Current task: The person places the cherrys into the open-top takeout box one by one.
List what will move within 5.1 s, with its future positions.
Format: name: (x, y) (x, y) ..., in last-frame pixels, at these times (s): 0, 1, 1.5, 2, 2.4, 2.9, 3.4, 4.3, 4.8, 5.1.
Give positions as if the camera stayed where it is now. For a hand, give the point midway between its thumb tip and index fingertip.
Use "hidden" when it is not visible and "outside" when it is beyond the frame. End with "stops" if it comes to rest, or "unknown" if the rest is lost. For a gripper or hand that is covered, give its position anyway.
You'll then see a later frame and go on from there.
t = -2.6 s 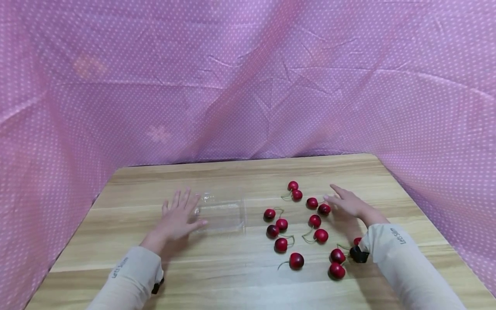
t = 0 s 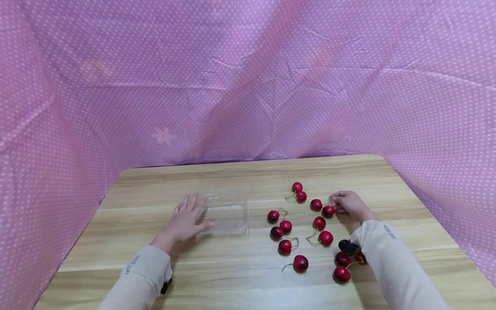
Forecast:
pair of red cherries: (322, 208) (325, 208) (324, 207) (324, 204) (323, 201) (318, 199) (308, 198) (286, 199) (275, 204) (268, 206)
right hand: (328, 198) (333, 197) (331, 195) (332, 193) (331, 191) (326, 188) (316, 186) (293, 186) (283, 191) (275, 193)

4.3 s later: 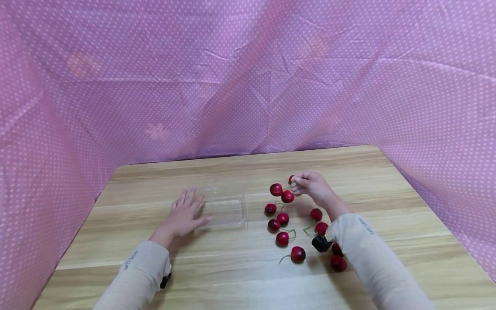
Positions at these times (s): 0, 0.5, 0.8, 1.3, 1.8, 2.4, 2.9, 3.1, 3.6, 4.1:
pair of red cherries: (282, 193) (271, 198) (264, 200) (252, 204) (245, 204) (235, 207) (233, 210) (231, 211) (232, 215) (233, 217)
right hand: (289, 180) (279, 185) (271, 187) (261, 190) (252, 190) (241, 192) (236, 195) (234, 196) (231, 200) (231, 202)

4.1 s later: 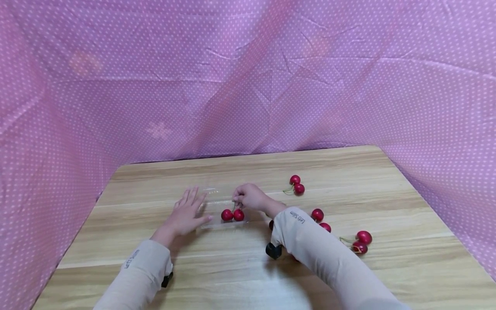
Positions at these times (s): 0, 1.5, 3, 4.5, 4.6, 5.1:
right hand: (231, 201) (230, 195) (255, 192) (276, 195) stops

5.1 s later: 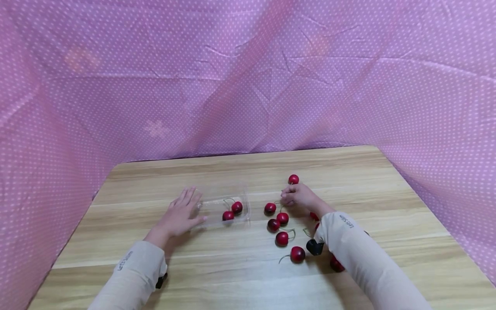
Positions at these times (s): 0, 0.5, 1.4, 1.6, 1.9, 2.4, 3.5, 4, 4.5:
pair of red cherries: (276, 214) (276, 214) (276, 215) (276, 213) (276, 211) (274, 207) (264, 190) (254, 189) (243, 194)
right hand: (279, 196) (278, 199) (276, 203) (278, 202) (280, 199) (278, 195) (272, 180) (264, 179) (252, 184)

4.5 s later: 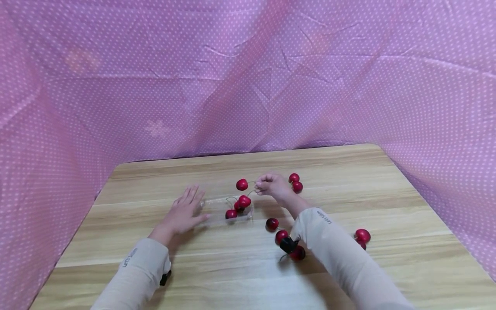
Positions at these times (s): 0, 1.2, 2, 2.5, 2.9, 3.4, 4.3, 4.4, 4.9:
pair of red cherries: (243, 193) (227, 203) (224, 210) (219, 210) stops
right hand: (253, 184) (233, 191) (228, 198) (230, 200) (229, 199) (233, 193) (254, 193) (257, 194) (264, 194)

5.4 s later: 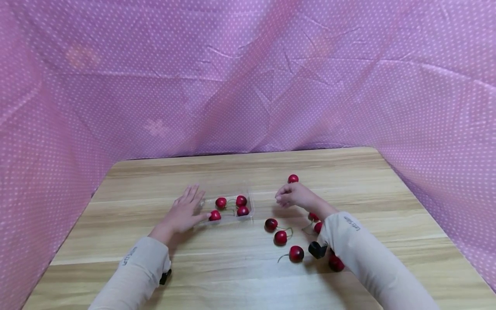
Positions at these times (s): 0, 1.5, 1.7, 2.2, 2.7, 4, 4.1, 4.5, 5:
right hand: (273, 198) (302, 203) (308, 204) (321, 211) (332, 218) (357, 234) (358, 236) (361, 242) (354, 244)

